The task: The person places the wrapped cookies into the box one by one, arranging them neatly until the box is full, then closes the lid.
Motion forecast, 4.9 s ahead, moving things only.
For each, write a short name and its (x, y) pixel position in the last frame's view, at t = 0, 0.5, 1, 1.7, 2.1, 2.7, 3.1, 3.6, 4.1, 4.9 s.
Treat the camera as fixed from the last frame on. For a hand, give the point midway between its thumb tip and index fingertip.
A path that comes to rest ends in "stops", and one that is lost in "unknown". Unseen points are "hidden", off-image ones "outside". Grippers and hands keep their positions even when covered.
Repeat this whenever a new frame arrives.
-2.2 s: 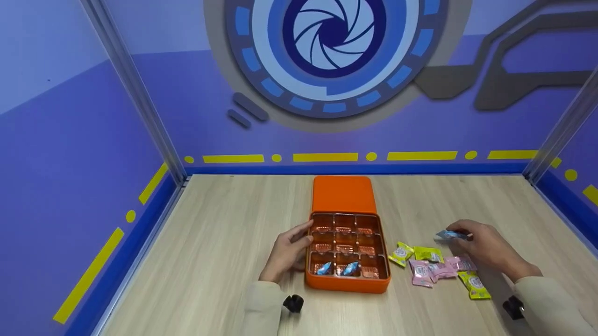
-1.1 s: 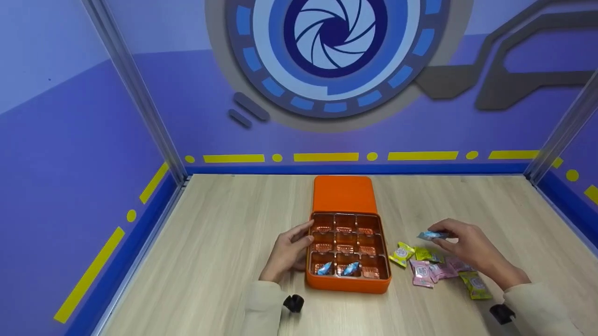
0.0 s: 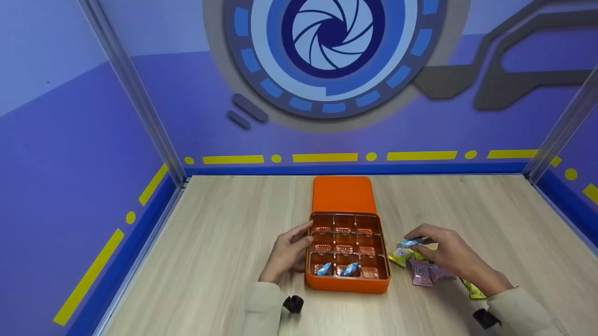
blue wrapped cookie: (409, 243) (401, 247) (397, 246) (382, 256) (377, 263) (375, 267) stops
right hand: (410, 249) (403, 252) (400, 252) (384, 261) (378, 266) (376, 271) (375, 273) (376, 273) (376, 273) (380, 264)

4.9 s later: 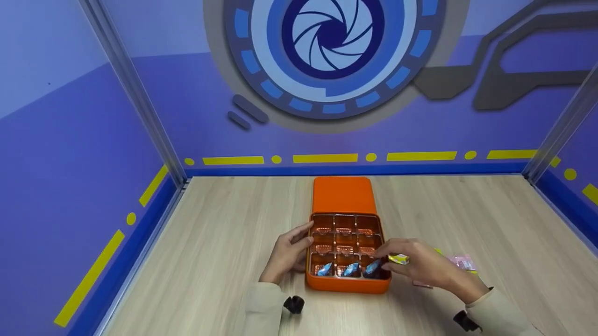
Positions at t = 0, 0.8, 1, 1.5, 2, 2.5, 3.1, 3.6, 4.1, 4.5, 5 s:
pink wrapped cookie: (421, 284) (421, 284) (421, 284) (421, 284) (421, 284) (421, 284) (421, 274) (420, 270) (418, 265) (415, 264) (412, 266)
right hand: (381, 264) (394, 256) (398, 255) (407, 254) (416, 262) (415, 275) (413, 280) (413, 272) (417, 267) (410, 269) (411, 268)

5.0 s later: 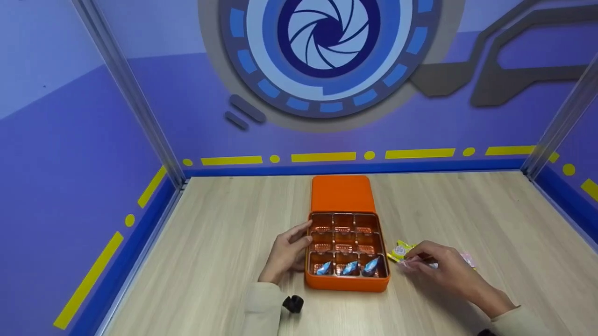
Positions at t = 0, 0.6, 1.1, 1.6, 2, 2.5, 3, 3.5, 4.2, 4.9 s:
pink wrapped cookie: (409, 264) (411, 266) (411, 264) (406, 252) (399, 245) (384, 238) (363, 236) (346, 237) (334, 235) (326, 238)
right hand: (410, 265) (413, 269) (413, 267) (411, 258) (404, 250) (388, 244) (367, 241) (350, 239) (338, 238) (329, 239)

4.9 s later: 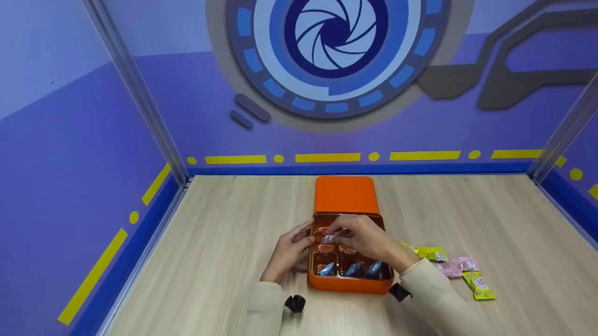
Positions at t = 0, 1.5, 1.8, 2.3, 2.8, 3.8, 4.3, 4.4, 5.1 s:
right hand: (333, 240) (328, 244) (326, 247) (325, 246) (327, 243) (348, 241) (366, 240) (368, 240) (391, 242)

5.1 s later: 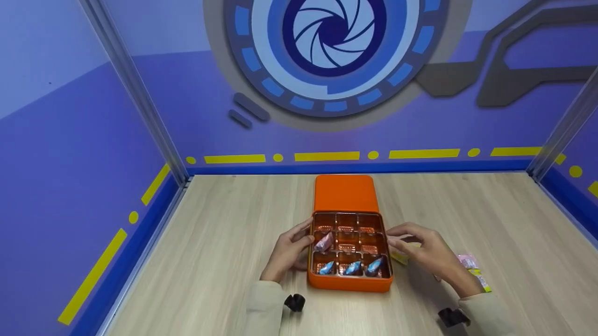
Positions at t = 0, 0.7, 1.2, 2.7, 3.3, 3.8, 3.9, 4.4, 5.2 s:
pink wrapped cookie: (467, 261) (467, 261) (467, 261) (467, 261) (466, 261) (464, 261) (463, 261) (463, 257) (468, 248)
right hand: (390, 240) (415, 241) (432, 244) (459, 263) (466, 262) (467, 264) (467, 264) (468, 260) (471, 251)

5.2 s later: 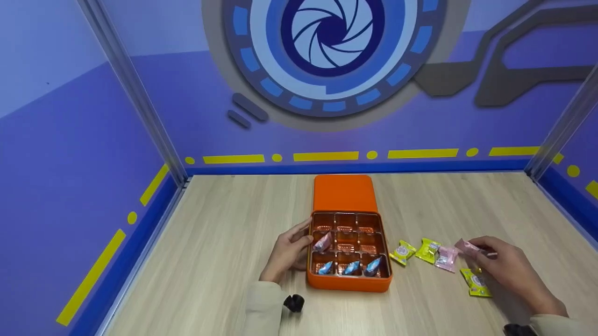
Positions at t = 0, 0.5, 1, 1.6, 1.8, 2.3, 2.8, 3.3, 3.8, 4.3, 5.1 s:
pink wrapped cookie: (466, 247) (456, 240) (437, 237) (418, 233) (411, 233) (400, 232) (388, 232) (375, 233) (364, 234) (359, 238) (350, 241)
right hand: (469, 251) (460, 244) (439, 240) (421, 236) (415, 236) (404, 237) (393, 238) (380, 237) (368, 239) (362, 243) (353, 244)

